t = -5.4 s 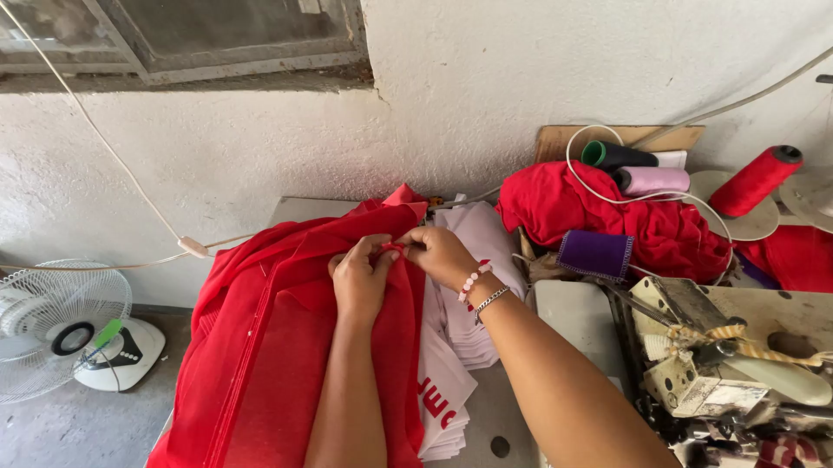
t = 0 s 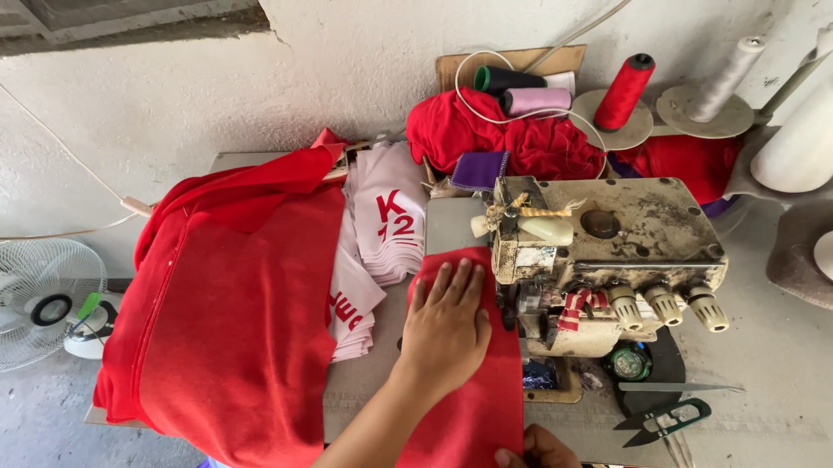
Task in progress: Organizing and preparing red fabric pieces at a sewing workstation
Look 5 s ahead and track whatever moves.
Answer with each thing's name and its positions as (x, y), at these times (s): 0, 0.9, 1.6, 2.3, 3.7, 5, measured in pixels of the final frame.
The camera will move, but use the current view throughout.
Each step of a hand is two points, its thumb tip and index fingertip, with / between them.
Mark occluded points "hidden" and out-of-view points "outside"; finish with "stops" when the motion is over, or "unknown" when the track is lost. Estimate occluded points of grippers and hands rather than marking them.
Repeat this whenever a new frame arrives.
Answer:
red fabric piece: (471, 383) (460, 333) (459, 344) (461, 348) (446, 289) (481, 435)
left hand: (486, 311)/(479, 267) (475, 419)/(476, 404) outside/(488, 451) (471, 456)/(476, 451) (475, 328)/(446, 286) (367, 465)/(370, 459)
right hand: (495, 450)/(518, 462) (502, 433)/(501, 439) (499, 440)/(513, 429) (505, 456)/(526, 438) (508, 384)/(519, 367) (627, 391)/(626, 404)

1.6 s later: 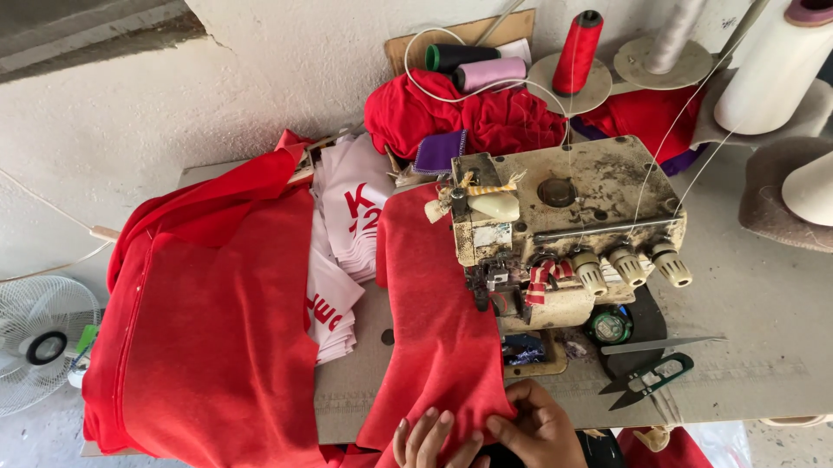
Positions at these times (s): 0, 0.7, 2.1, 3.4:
red fabric piece: (440, 331) (442, 335) (414, 279) (475, 417)
left hand: (484, 456)/(478, 433) (460, 440)/(463, 435) (447, 314)/(415, 276) (358, 463)/(360, 457)
right hand: (488, 421)/(502, 408) (497, 436)/(517, 415) (488, 366)/(497, 347) (618, 355)/(619, 367)

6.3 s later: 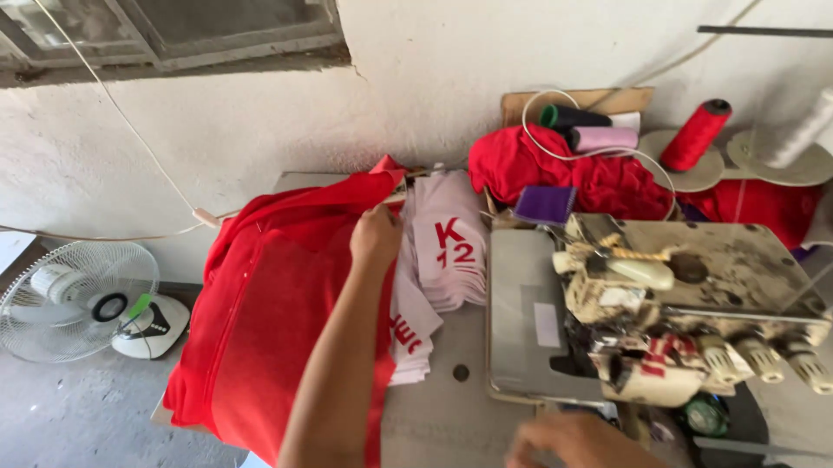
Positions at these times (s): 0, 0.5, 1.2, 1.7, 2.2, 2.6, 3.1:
red fabric piece: (293, 338) (306, 327) (295, 320) (294, 317) stops
left hand: (400, 223)/(391, 224) (379, 222)/(379, 223) (372, 212)/(374, 213) (383, 216)/(372, 202) (371, 203)/(367, 199) (375, 206)/(367, 198) (377, 210)/(372, 208)
right hand: outside (388, 179)/(393, 181) (376, 186)/(386, 207) (381, 204)/(381, 205) (379, 199)/(376, 192) (377, 201)/(372, 196) (379, 207)/(375, 197)

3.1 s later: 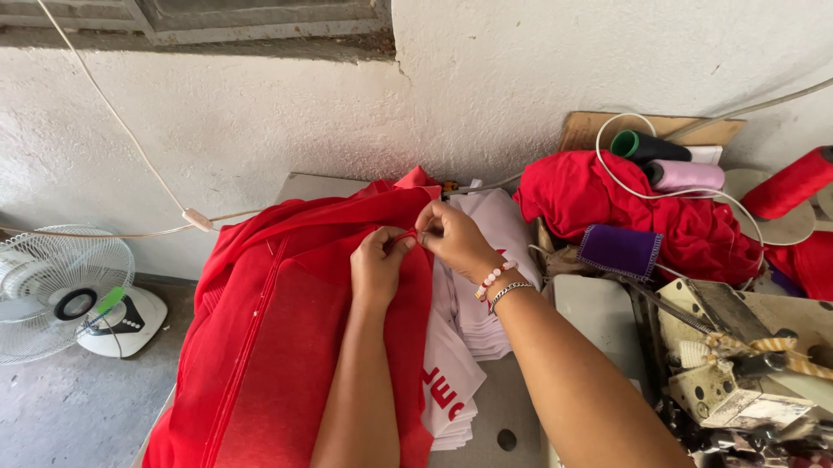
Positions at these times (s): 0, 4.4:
red fabric piece: (303, 361) outside
left hand: (414, 241)/(408, 236) (672, 439)/(652, 372)
right hand: (416, 236)/(413, 225) outside

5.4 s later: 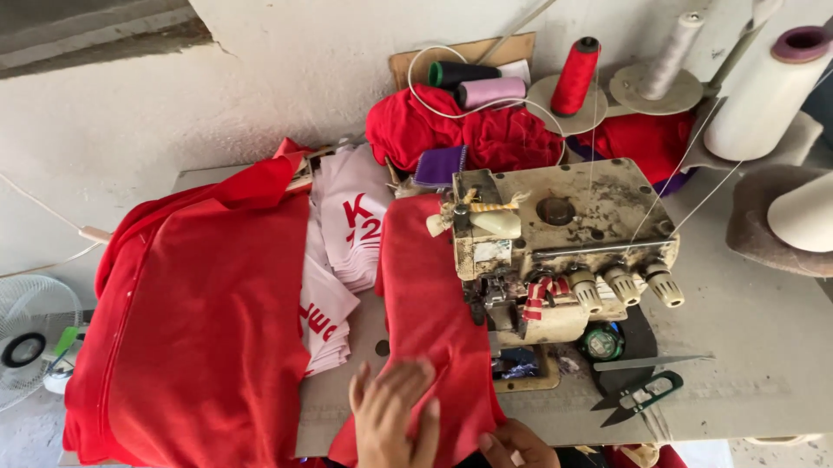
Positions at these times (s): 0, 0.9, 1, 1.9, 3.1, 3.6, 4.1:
red fabric piece: (432, 325) (436, 339) (434, 340) (417, 273) (512, 407) (435, 408) (490, 428)
left hand: (433, 397)/(431, 373) (444, 445)/(450, 436) (447, 443)/(452, 437) (433, 349)/(438, 311) (520, 437)/(506, 352) (345, 450)/(351, 439) unknown
right hand: (479, 434)/(487, 455) (494, 438)/(515, 439) (493, 436)/(512, 437) (485, 360)/(482, 329) (557, 384)/(549, 362) (516, 422)/(517, 377) (545, 417)/(535, 404)

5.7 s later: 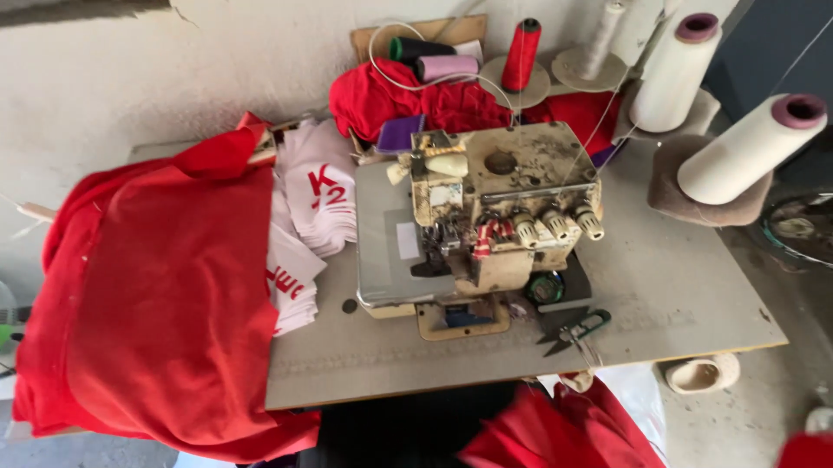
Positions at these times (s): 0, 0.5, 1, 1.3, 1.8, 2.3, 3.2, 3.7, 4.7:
red fabric piece: (176, 299) (176, 299) (172, 320) (184, 317) (173, 294) (179, 296) (173, 289) (166, 285) (161, 282)

